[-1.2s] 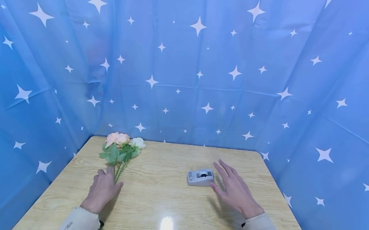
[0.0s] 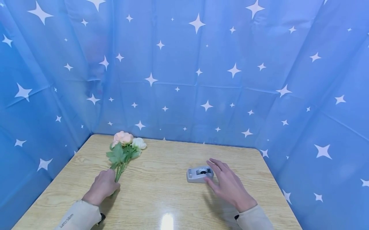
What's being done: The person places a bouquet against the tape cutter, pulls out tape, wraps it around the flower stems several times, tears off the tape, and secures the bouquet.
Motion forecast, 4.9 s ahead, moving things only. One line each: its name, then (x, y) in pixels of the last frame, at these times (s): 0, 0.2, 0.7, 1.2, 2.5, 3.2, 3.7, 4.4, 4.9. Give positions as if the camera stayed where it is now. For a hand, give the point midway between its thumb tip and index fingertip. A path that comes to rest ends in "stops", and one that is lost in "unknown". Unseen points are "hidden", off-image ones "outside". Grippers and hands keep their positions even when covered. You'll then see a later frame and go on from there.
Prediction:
bouquet of pink and white flowers: (123, 153) (120, 153) (123, 152) (130, 150) (156, 153) (167, 154) stops
left hand: (119, 185) (120, 183) (121, 183) (129, 181) (154, 187) (165, 187) (171, 185) stops
right hand: (210, 170) (209, 169) (207, 169) (205, 169) (195, 169) (189, 171) (187, 174) (186, 176) (190, 176)

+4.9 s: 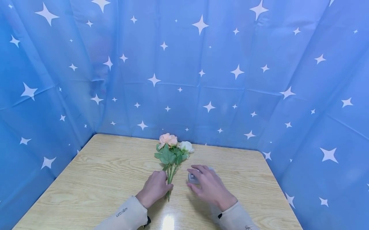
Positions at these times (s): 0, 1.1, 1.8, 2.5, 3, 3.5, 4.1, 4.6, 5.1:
left hand: (174, 187) (193, 172) (200, 177) (202, 174) (199, 175) (193, 175) (184, 176) (175, 176) (169, 176)
right hand: (192, 177) (204, 174) (205, 178) stops

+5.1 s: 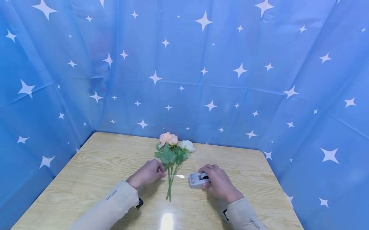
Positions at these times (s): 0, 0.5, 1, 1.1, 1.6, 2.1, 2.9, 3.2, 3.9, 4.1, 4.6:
left hand: (170, 176) (169, 178) (169, 180) (168, 180) (176, 186) (174, 185) (175, 182) (176, 180) (179, 177) stops
right hand: (206, 180) (205, 179) (205, 179) (205, 179) (205, 180) (205, 180) (201, 175) (192, 183) (175, 191) (175, 192) (176, 194)

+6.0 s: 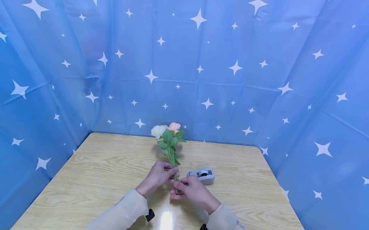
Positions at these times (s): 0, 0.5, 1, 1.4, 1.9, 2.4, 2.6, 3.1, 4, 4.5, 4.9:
bouquet of pink and white flowers: (170, 146) (171, 148) (172, 148) (173, 146) (174, 147) (174, 146) (173, 147) (174, 148) (175, 148) (176, 148) (177, 150)

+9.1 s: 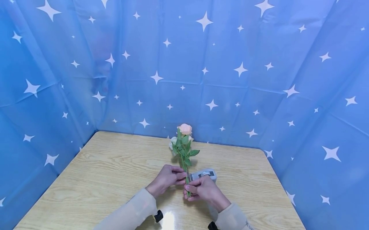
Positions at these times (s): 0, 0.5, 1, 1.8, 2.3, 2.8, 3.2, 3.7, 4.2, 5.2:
right hand: (189, 188) (190, 189) (190, 189) (190, 190) (190, 191) (190, 193) (190, 191) (199, 174) (202, 178) (203, 178)

